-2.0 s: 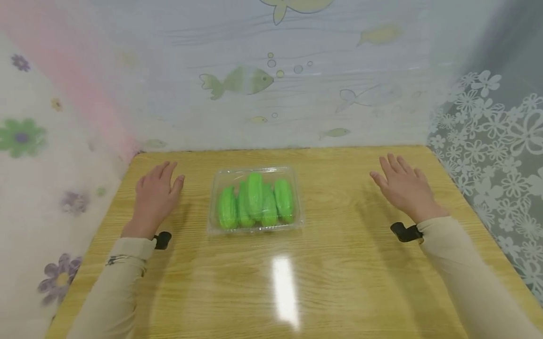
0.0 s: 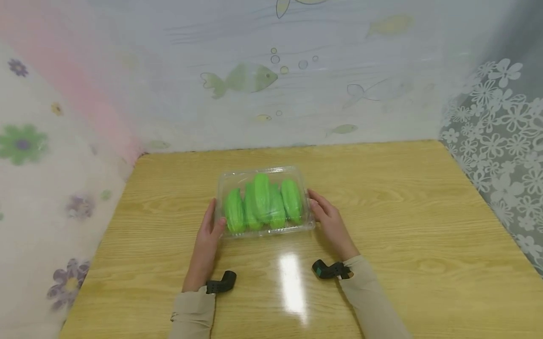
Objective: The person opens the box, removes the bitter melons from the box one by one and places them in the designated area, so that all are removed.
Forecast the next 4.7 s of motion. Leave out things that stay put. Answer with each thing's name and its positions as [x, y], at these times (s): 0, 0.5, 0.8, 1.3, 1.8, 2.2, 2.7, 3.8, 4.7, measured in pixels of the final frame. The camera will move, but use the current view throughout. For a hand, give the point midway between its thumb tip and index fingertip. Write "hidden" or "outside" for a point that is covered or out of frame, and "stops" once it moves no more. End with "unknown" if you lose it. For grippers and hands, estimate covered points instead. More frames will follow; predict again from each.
left hand: [216, 208] [220, 212] [224, 215] [220, 213] [218, 213] [218, 217] [220, 219] unknown
right hand: [308, 195] [306, 196] [307, 196] [306, 198] [300, 208] [299, 212] stops

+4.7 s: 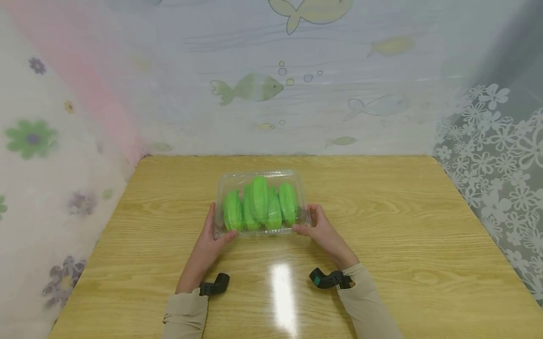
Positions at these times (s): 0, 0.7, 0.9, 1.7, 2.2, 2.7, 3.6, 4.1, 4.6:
right hand: [296, 218] [297, 223] [297, 223] [294, 216] [294, 224] [298, 230] [301, 212] [298, 206] [299, 199]

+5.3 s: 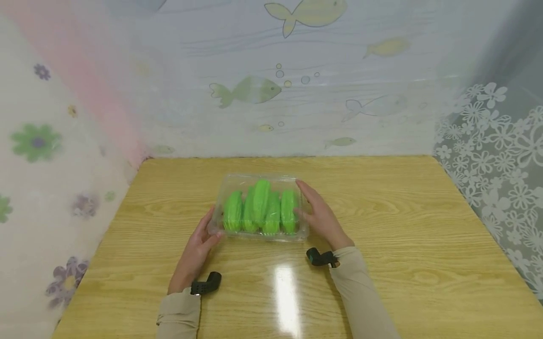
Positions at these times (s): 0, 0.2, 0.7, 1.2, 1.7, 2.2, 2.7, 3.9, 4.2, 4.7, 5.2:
clear plastic clamshell box: [260, 208] [260, 208] [259, 208] [260, 207] [259, 204] [260, 204] [262, 205] [261, 215] [260, 219] [259, 220] [262, 229]

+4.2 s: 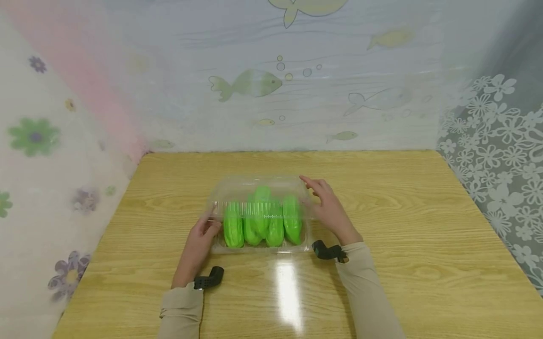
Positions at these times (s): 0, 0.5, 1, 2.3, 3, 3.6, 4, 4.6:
clear plastic clamshell box: [262, 218] [261, 219] [266, 230] [268, 225] [268, 216] stops
left hand: [216, 212] [218, 215] [220, 222] [220, 229] stops
right hand: [297, 187] [301, 190] [306, 196] [310, 192] [309, 185] stops

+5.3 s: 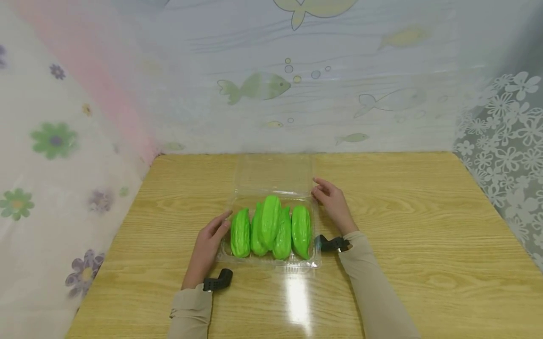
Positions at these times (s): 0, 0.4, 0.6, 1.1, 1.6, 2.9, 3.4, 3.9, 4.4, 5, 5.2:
clear plastic clamshell box: [271, 210] [271, 211] [272, 212] [266, 200] stops
green bitter melon: [271, 220] [271, 220] [271, 220] [271, 220] [271, 220] [271, 220] [271, 220] [263, 207] [264, 208] [261, 204] [260, 201]
right hand: [311, 183] [311, 184] [312, 184] [316, 183] [317, 182] [288, 187] [274, 194] [263, 199] [257, 207] [260, 203] [261, 199]

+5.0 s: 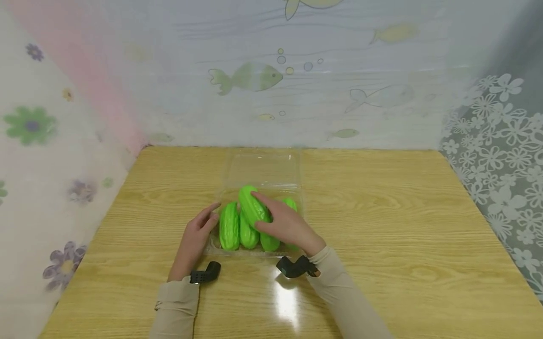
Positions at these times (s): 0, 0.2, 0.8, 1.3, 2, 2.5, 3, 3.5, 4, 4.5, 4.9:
green bitter melon: [255, 208] [255, 205] [252, 205] [251, 202] [270, 190] [289, 181] [305, 176] [322, 175] [336, 179] [344, 181] [348, 184]
right hand: [251, 206] [253, 202] [253, 198] [257, 195] [277, 183] [296, 175] [312, 170] [328, 170] [341, 173] [348, 175] [352, 178]

